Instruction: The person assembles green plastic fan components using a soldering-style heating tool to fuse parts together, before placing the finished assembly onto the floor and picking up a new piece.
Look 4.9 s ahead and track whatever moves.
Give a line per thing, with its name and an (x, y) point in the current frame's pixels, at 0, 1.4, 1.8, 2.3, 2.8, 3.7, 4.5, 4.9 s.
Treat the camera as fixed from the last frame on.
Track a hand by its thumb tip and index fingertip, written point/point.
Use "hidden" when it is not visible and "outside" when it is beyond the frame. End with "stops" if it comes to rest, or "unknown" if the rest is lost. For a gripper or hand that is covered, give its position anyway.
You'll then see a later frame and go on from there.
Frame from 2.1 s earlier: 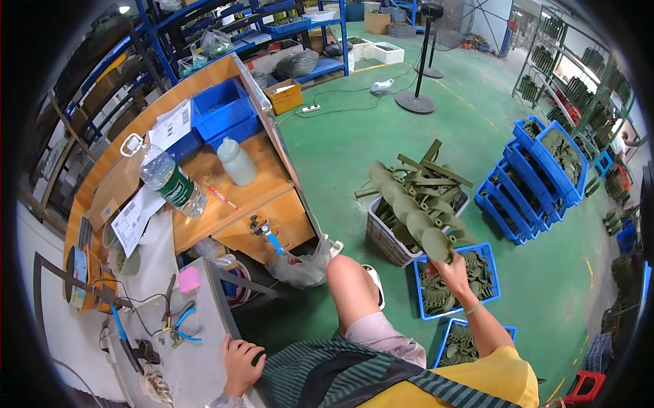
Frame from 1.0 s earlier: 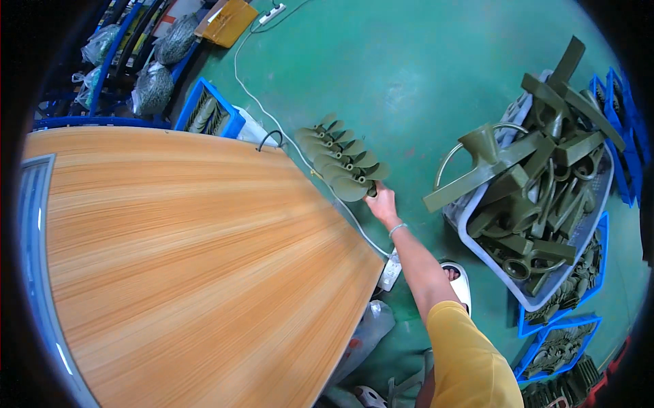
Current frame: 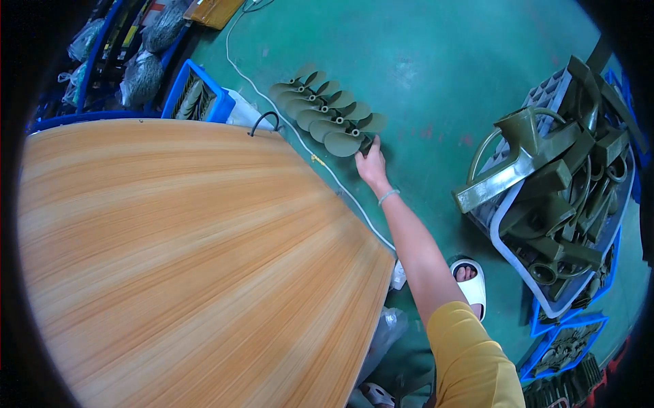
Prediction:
green assembly with a row of propellers: (328, 112) (242, 203) hidden hidden hidden hidden hidden hidden
left hand: outside/(179, 406) outside unknown
right hand: (362, 151)/(379, 136) (464, 319)/(457, 311) outside/(433, 407) outside outside outside outside outside

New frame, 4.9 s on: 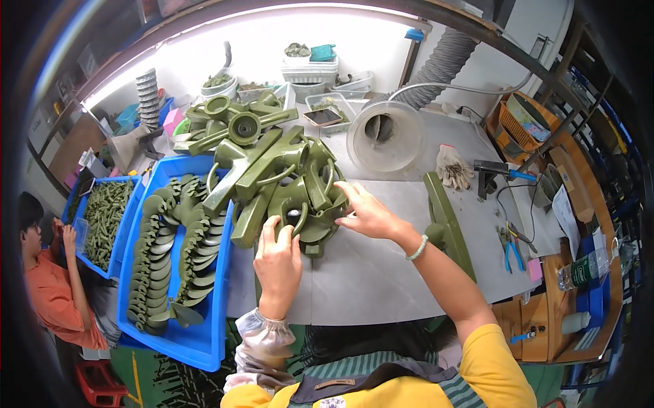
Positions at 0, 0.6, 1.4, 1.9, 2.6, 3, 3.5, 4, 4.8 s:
green plastic bar frame with hub and ring: (446, 226) (446, 226) (454, 231) (451, 229) (453, 230) (446, 241) stops
green two-blade propeller: (332, 207) (370, 255) (383, 237) (375, 225) (370, 218) (365, 222) (397, 195) (422, 179) (427, 173)
blue-handled soldering iron: (510, 173) (510, 173) (510, 173) (510, 173) (510, 173) (510, 173) (505, 175) (509, 172) (504, 218)
left hand: (296, 239)/(292, 229) (338, 263)/(327, 232) (362, 242)/(363, 235) (360, 233)/(360, 226) (356, 229)/(356, 222) (354, 232)/(353, 224) (383, 202)/(382, 194) (409, 176)/(407, 169) (416, 166)/(413, 163)
right hand: (341, 219)/(337, 190) (404, 249)/(398, 242) (450, 273)/(467, 250) (452, 275)/(469, 252) (450, 279)/(467, 255) (471, 255)/(480, 235) (526, 170)/(522, 177) (530, 177)/(523, 175) (532, 222)/(523, 220)

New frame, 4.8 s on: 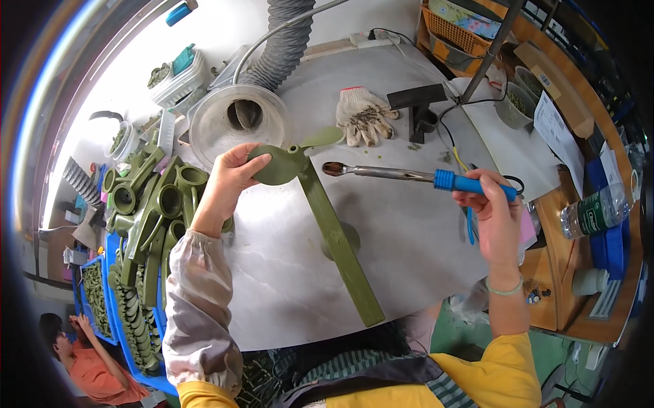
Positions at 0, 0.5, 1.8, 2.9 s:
blue-handled soldering iron: (434, 180) (396, 180) (390, 180) (390, 178)
right hand: (487, 178)/(471, 175) (443, 180)/(426, 176) (435, 180)/(417, 178) (436, 178)/(419, 175)

